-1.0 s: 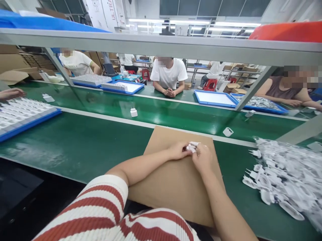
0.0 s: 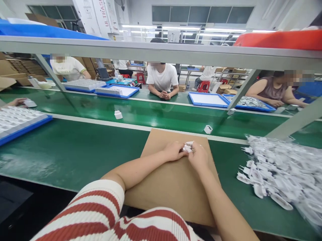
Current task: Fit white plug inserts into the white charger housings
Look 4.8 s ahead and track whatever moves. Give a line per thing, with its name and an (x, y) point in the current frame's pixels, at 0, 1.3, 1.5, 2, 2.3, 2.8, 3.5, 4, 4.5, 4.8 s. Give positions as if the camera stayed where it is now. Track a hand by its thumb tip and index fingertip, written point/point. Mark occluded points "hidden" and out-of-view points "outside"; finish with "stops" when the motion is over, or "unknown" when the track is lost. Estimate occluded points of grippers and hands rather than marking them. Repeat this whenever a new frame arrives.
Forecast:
white plug insert: (189, 145) (192, 144) (192, 145) (192, 144) (188, 139) (191, 138) (190, 138) (191, 143) (191, 147) (190, 143)
left hand: (190, 155)/(185, 153) (193, 152)/(189, 149) (192, 151)/(187, 149) (191, 150)/(186, 150) (192, 146)/(189, 145) (193, 151)/(193, 143) (191, 144)/(192, 140) (193, 150)/(194, 143) (189, 150)/(192, 140) (191, 150)/(192, 141)
right hand: (194, 154)/(189, 147) (197, 151)/(191, 144) (197, 151)/(191, 144) (196, 151)/(191, 144) (193, 147)/(199, 134) (191, 149)/(192, 139) (192, 149)/(192, 139) (192, 148)/(192, 141) (192, 149)/(188, 146) (191, 147)/(189, 143)

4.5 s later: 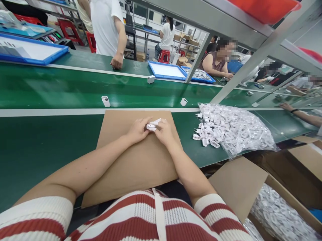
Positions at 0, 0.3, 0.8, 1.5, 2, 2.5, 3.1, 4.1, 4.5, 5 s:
white charger housing: (150, 127) (150, 125) (153, 125) (142, 176) (139, 169) (137, 165) (133, 167) (137, 169) (104, 111) (64, 96)
white plug insert: (152, 125) (151, 123) (149, 117) (140, 173) (137, 171) (133, 164) (129, 168) (135, 170) (100, 106) (56, 90)
left hand: (151, 129)/(153, 118) (153, 128)/(153, 119) (153, 124)/(153, 114) (146, 169)/(149, 156) (142, 167)/(143, 159) (146, 167)/(143, 158) (144, 167)/(145, 160) (144, 167)/(145, 161) (108, 112)/(105, 107) (50, 92)/(36, 87)
right hand: (154, 127)/(149, 125) (153, 125)/(150, 122) (170, 113)/(172, 107) (155, 169)/(147, 159) (145, 165)/(140, 161) (151, 155)/(150, 150) (148, 161)/(139, 158) (146, 162)/(142, 155) (162, 164)/(165, 149) (162, 166)/(164, 150)

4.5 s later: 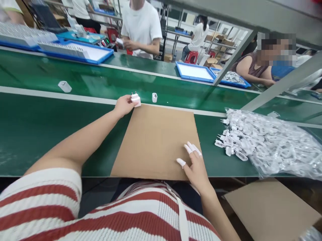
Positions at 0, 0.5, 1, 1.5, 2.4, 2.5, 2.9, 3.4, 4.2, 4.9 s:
white charger housing: (136, 102) (111, 86) (111, 86) (111, 86) (111, 86) (111, 86) (111, 86) (111, 86) hidden hidden
white plug insert: (135, 97) (108, 81) (108, 81) (108, 81) (108, 81) (108, 81) (108, 81) (108, 81) hidden hidden
white charger housing: (64, 86) (64, 86) (48, 79) (43, 63) (162, 92) (181, 105) (178, 126) (175, 146) (178, 139) (176, 138)
white plug insert: hidden hidden hidden hidden hidden hidden hidden (212, 137) (192, 141) (180, 139)
left hand: (138, 104)/(136, 99) (100, 83)/(92, 79) (63, 86)/(44, 84) (56, 75)/(31, 59) (146, 95)/(146, 89) (157, 105)/(158, 99) (166, 124)/(166, 119) (174, 145)/(173, 142) (180, 144)/(179, 139) (179, 144)/(180, 137)
right hand: (180, 159)/(184, 145) (178, 162)/(182, 147) (178, 160)/(182, 146) (177, 159)/(182, 145) (188, 150)/(191, 140) (208, 145)/(207, 137) (233, 142)/(233, 137) (210, 137)/(212, 135) (192, 142)/(191, 136) (185, 142)/(178, 136)

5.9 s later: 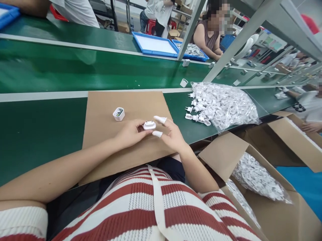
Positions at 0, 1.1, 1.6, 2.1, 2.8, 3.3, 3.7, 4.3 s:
white charger housing: (149, 127) (137, 141) (147, 135) (147, 137) (147, 133) (146, 137) (149, 138) (146, 145)
white plug insert: (149, 123) (149, 142) (151, 131) (148, 135) (150, 131) (157, 135) (159, 137) (154, 145)
left hand: (153, 130)/(151, 128) (127, 130)/(148, 138) (145, 133)/(155, 131) (150, 140)/(154, 131) (155, 142)/(155, 131) (158, 144)/(158, 141) (155, 145)/(158, 135) (150, 151)/(163, 125)
right hand: (155, 131)/(154, 118) (151, 147)/(151, 139) (153, 147)/(161, 128) (151, 142)/(153, 124) (151, 140)/(152, 123) (159, 145)/(156, 135) (159, 142)/(158, 132) (159, 146)/(151, 140)

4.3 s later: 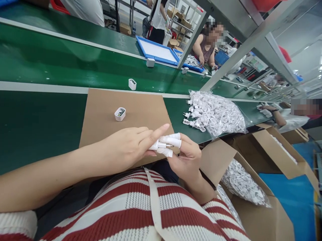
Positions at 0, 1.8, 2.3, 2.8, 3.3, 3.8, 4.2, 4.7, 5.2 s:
white charger housing: (154, 145) (22, 44) (57, 62) stops
white plug insert: (162, 145) (11, 33) (49, 54) stops
white charger housing: (132, 84) (132, 84) (141, 108) (147, 125) (148, 122) (147, 121) (152, 122) (99, 75) (68, 61)
white plug insert: hidden (191, 122) (186, 112) (165, 126) (152, 119) (150, 118) (156, 119) (97, 71) (82, 68)
left hand: (157, 150)/(171, 127) (80, 63)/(70, 47) unknown
right hand: (165, 146)/(161, 140) (185, 123)/(189, 122) (176, 116)/(172, 115) (163, 131)/(159, 125) (156, 127)/(147, 123) (157, 128)/(148, 125) (154, 127)/(146, 122) (190, 133)/(188, 129) (190, 131)/(188, 130)

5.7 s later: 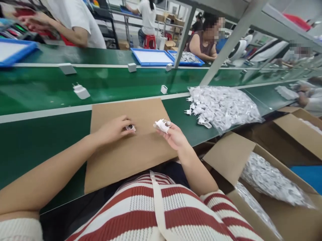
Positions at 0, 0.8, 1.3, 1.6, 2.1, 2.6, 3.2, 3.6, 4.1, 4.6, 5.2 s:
white charger housing: (130, 128) (145, 131) (143, 131) (142, 135) (135, 133) (91, 94) (81, 92) stops
white plug insert: (162, 125) (153, 131) (141, 128) (136, 130) (129, 129) (84, 89) (76, 87) stops
white charger housing: (164, 89) (164, 89) (164, 89) (164, 89) (164, 89) (164, 89) (119, 93) (146, 122) (147, 125) stops
white plug insert: hidden hidden hidden hidden hidden hidden hidden (185, 120) (170, 121) (160, 124) (150, 125)
left hand: (136, 130)/(136, 127) (148, 135)/(148, 129) (149, 135)/(149, 130) (146, 138)/(141, 140) (143, 135)/(139, 135) (102, 93)/(98, 94) (128, 98)/(125, 93) (151, 125)/(145, 121) (151, 130)/(151, 123) (152, 130)/(152, 124) (151, 131)/(151, 120)
right hand: (161, 127)/(161, 122) (158, 131)/(159, 126) (153, 132)/(143, 130) (151, 135)/(141, 133) (161, 131)/(159, 120) (193, 126)/(195, 125) (194, 126)/(193, 122) (185, 122)/(186, 117) (171, 119)/(169, 117) (159, 124)/(160, 121) (156, 127)/(150, 123)

